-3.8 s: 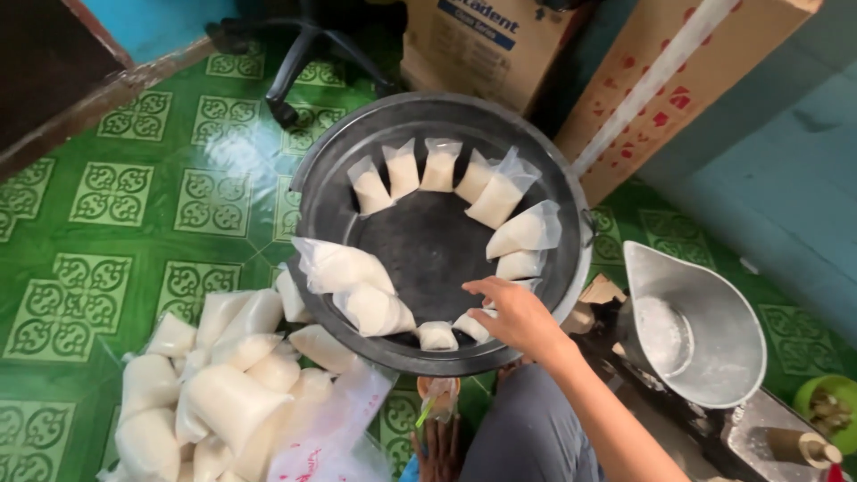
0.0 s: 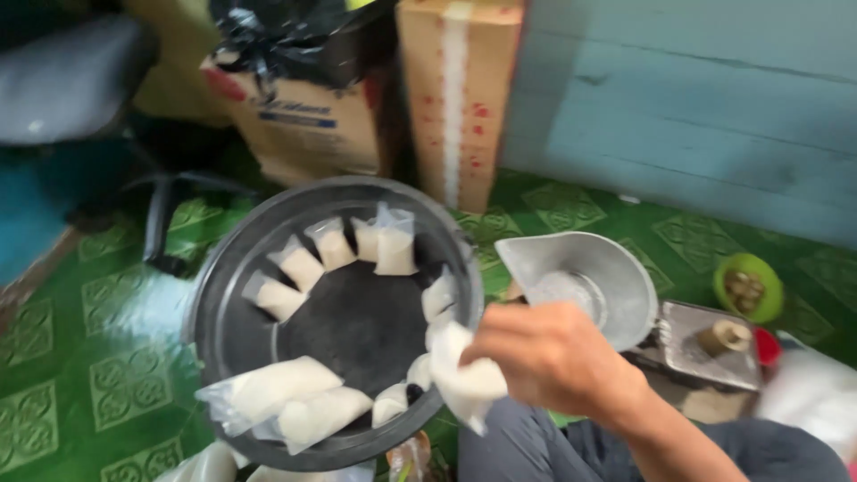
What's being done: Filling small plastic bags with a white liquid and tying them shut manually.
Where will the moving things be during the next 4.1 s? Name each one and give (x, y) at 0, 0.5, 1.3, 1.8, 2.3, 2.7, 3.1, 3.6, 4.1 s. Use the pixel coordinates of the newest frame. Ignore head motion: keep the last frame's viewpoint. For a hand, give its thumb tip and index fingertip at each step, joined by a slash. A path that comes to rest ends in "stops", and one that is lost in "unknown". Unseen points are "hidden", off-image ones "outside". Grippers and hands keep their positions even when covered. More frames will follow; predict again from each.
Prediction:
small clear plastic bag with white filling: (465, 379) outside outside outside outside outside outside outside outside
right hand: (488, 356)/(472, 360) outside outside outside outside outside outside outside outside

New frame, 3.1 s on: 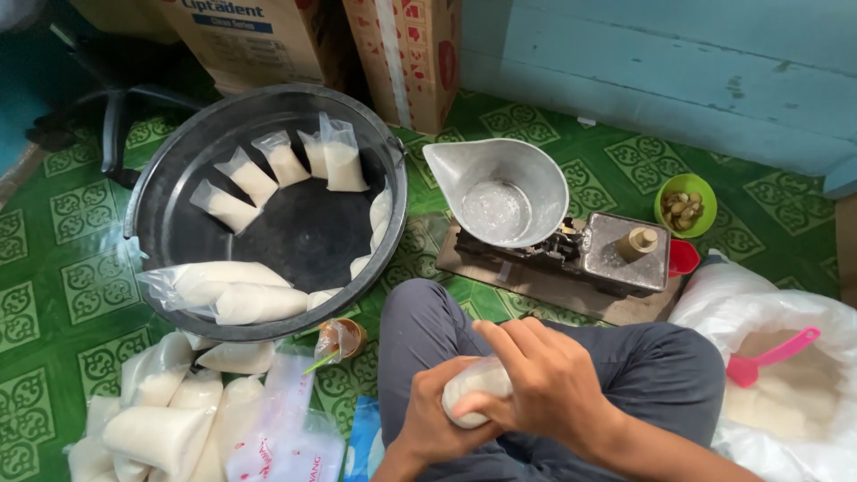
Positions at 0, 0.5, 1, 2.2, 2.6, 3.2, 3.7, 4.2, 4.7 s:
small clear plastic bag with white filling: (475, 392) (502, 422) (527, 451) (468, 348) (458, 398) (440, 380) (444, 388) (444, 410) (483, 433)
left hand: (504, 420)/(495, 371) (531, 451)/(517, 405) (535, 456)/(537, 426) (497, 411)/(442, 325) (461, 464)/(457, 352) (469, 411)/(448, 358) (474, 411)/(449, 368) (482, 422)/(467, 384) (514, 458)/(495, 414)
right hand: (451, 397)/(479, 323) (487, 377)/(534, 376) (528, 413)/(594, 397) unknown

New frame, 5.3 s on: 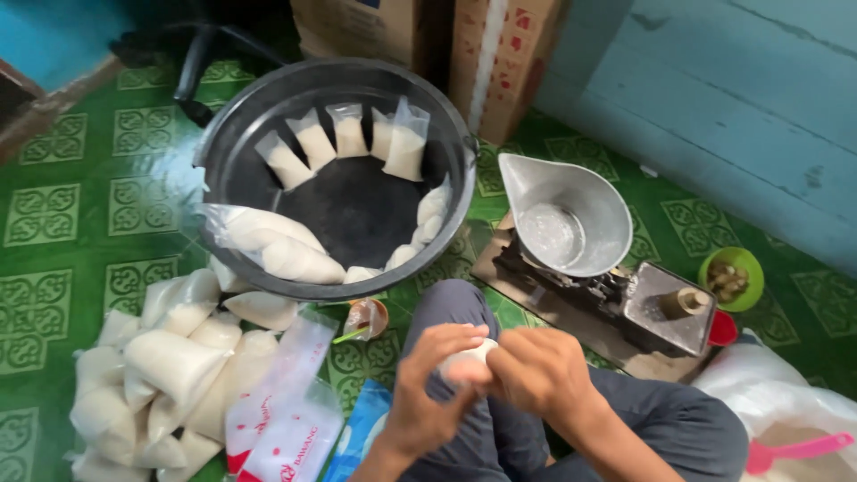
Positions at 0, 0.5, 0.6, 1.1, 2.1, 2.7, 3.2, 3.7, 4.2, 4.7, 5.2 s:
small clear plastic bag with white filling: (467, 364) (473, 349) (474, 344) (476, 347) (488, 354) (487, 354) (488, 354) (480, 352) (468, 333) (473, 368) (471, 372)
left hand: (491, 385)/(483, 347) (464, 338)/(470, 331) (464, 333)/(466, 328) (457, 342)/(461, 327) (462, 374)/(451, 340) (455, 355)/(445, 337) (461, 357)/(447, 345) (462, 369)/(442, 352) (445, 357)/(440, 354) (447, 345)/(444, 353) (447, 353)/(445, 355)
right hand: (462, 353)/(501, 367) (489, 330)/(492, 329) (504, 336)/(501, 318) (514, 340)/(511, 333) (501, 343)/(503, 346) (520, 352)/(520, 350) (491, 388)/(498, 319) (477, 390)/(489, 318) (490, 357)/(494, 354) (473, 364)/(500, 361) (473, 371)/(497, 361)

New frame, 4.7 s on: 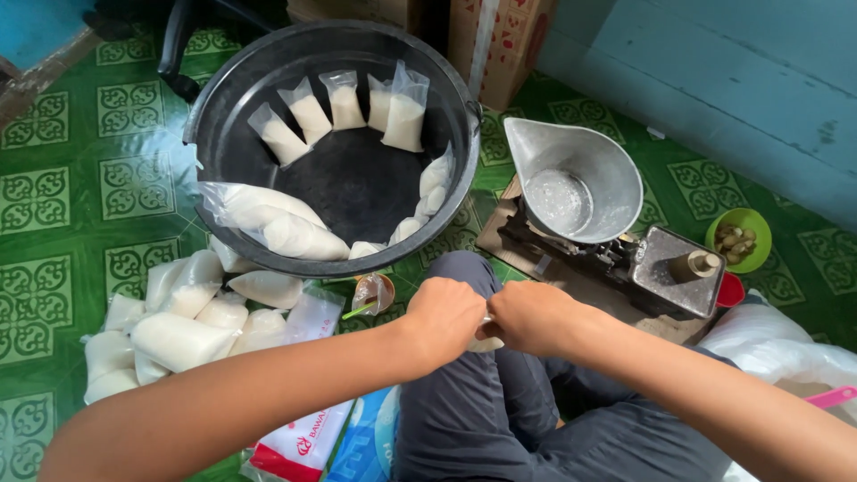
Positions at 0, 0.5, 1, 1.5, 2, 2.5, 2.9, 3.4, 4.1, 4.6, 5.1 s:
small clear plastic bag with white filling: (485, 336) (483, 340) (485, 342) (486, 343) (490, 353) (512, 390) (504, 370) (505, 386) (504, 372) (486, 312) (466, 290)
left hand: (458, 315)/(455, 322) (458, 323)/(456, 324) (463, 325)/(461, 324) (465, 325)/(461, 328) (468, 346)/(466, 351) (482, 395)/(471, 393) (472, 385)/(461, 389) (495, 374)/(460, 409) (499, 356)/(489, 385) (480, 303)/(487, 341) (468, 292)/(470, 324)
right hand: (485, 332)/(512, 328) (485, 339)/(508, 329) (486, 337)/(510, 331) (484, 340)/(510, 335) (492, 349)/(517, 349) (554, 396)/(553, 389) (534, 384)/(559, 385) (517, 377)/(553, 405) (517, 355)/(554, 383) (511, 308)/(520, 345) (492, 291)/(501, 324)

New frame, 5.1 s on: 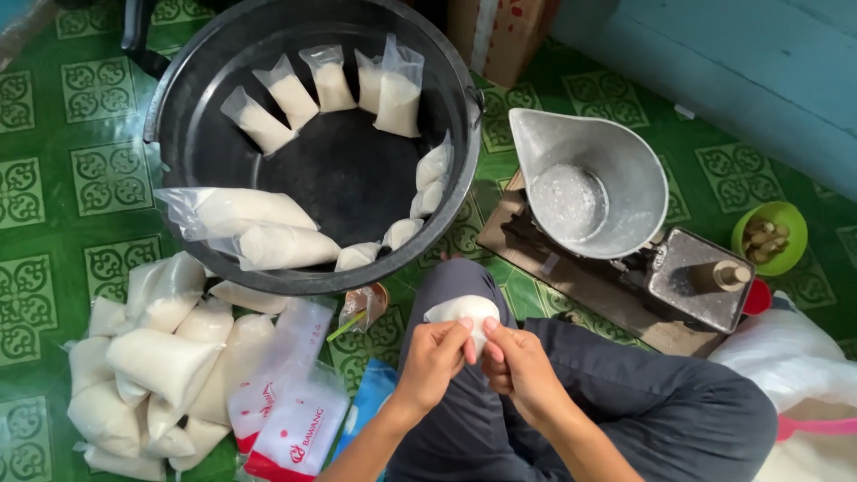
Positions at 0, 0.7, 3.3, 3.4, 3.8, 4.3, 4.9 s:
small clear plastic bag with white filling: (463, 320) (467, 312) outside outside hidden outside outside
left hand: (465, 324)/(468, 363) (473, 323)/(471, 360) outside outside unknown

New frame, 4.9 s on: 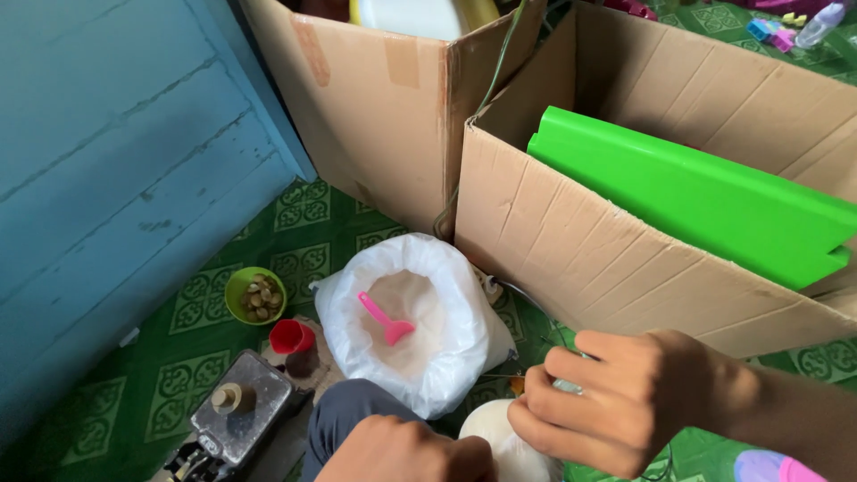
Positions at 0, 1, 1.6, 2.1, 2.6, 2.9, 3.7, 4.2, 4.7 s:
small clear plastic bag with white filling: (506, 442) (409, 465) (397, 439) (391, 429) (374, 389) outside (380, 440) (375, 433) (373, 440)
left hand: (476, 473)/(463, 475) (404, 474)/outside (398, 438)/(405, 457) (385, 423)/(388, 446) (385, 433)/(358, 450) outside (365, 436)/(371, 457) (351, 432)/(372, 433) (365, 461)/(370, 436)
right hand: (526, 398)/(517, 395) (435, 444)/(453, 428) (411, 431)/(422, 437) (404, 412)/(410, 427) (380, 448)/(392, 467) outside (399, 403)/(425, 418) (395, 394)/(407, 416) (397, 405)/(384, 432)

